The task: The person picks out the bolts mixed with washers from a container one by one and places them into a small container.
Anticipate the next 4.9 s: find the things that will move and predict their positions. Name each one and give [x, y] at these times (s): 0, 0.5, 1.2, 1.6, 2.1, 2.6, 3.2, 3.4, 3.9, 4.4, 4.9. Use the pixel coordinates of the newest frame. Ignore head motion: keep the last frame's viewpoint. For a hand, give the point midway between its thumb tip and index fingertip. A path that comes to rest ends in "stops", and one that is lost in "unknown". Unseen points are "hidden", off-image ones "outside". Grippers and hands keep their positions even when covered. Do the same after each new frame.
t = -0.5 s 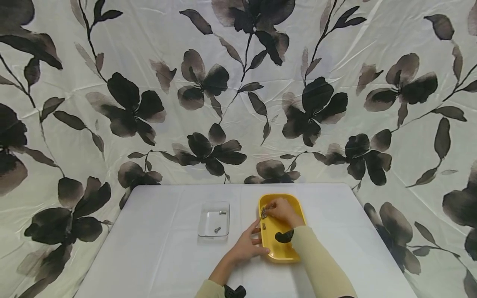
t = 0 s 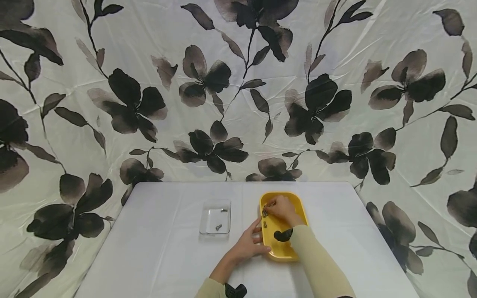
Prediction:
small silver bolt: hidden [270, 209] [270, 207] [269, 205] [268, 195] [256, 196] [239, 198] [234, 199] [224, 204] [218, 208] [217, 210]
left hand: [259, 229] [259, 230] [258, 228] [249, 218] [222, 206] [198, 208] [197, 216] stops
right hand: [259, 207] [263, 208] [262, 207] [262, 204] [261, 197] [249, 196] [233, 197] [228, 199] [219, 203] [214, 207] [212, 209]

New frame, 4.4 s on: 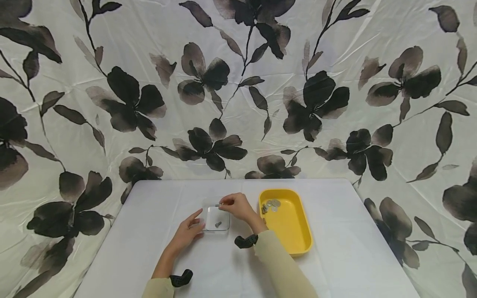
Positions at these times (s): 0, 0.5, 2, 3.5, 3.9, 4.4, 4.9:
small silver bolt: [218, 205] [217, 207] [210, 216] stops
left hand: [198, 215] [197, 215] [197, 212] [237, 209] [249, 215] [255, 222] [257, 224]
right hand: [213, 205] [211, 206] [228, 199] [257, 202] [258, 206] stops

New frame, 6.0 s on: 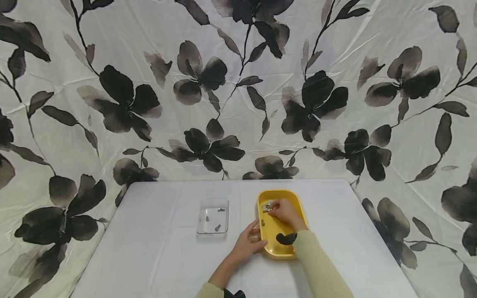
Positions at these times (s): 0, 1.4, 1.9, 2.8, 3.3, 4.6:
small silver bolt: [269, 209] [269, 205] [266, 198] [236, 195] [227, 198] [215, 210]
left hand: [255, 228] [251, 226] [228, 214] [192, 210] [194, 217] [194, 217]
right hand: [262, 210] [262, 206] [256, 199] [231, 196] [222, 199] [210, 209]

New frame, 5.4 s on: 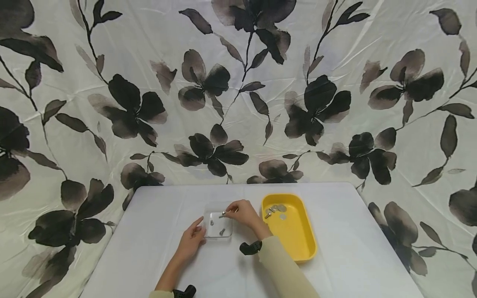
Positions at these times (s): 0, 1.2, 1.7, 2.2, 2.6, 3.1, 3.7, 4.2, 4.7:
left hand: [198, 221] [224, 214] [242, 219] [250, 225] [256, 230] [260, 231] stops
right hand: [220, 212] [252, 197] [261, 202] [263, 209] stops

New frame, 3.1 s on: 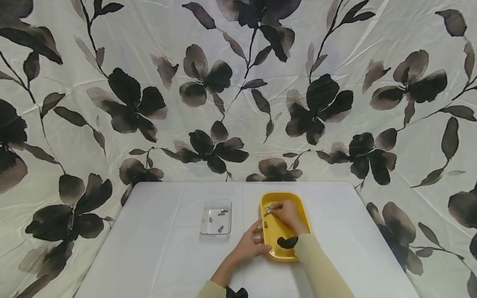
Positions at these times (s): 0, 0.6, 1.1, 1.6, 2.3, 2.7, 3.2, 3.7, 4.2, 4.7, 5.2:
small silver bolt: hidden hidden hidden [270, 211] [271, 207] [270, 198] [267, 195] [252, 194] [244, 193] [234, 196] [227, 200]
left hand: [259, 229] [259, 230] [259, 231] [260, 231] [259, 231] [259, 231] [258, 230] [240, 219] [214, 204] [192, 202] [195, 211]
right hand: [264, 209] [265, 208] [263, 209] [264, 210] [265, 207] [265, 200] [261, 195] [248, 195] [239, 193] [229, 196] [223, 201]

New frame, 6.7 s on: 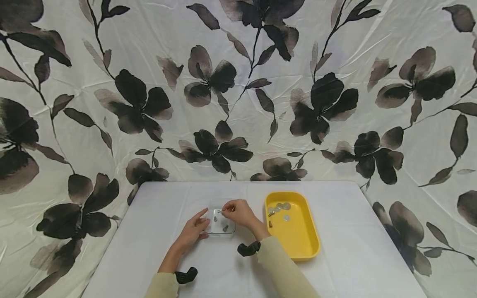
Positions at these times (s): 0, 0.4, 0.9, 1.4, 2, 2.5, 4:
left hand: [203, 213] [202, 213] [202, 209] [217, 204] [239, 204] [251, 211] [264, 227]
right hand: [216, 211] [217, 210] [221, 208] [233, 200] [253, 195] [263, 195] [266, 212]

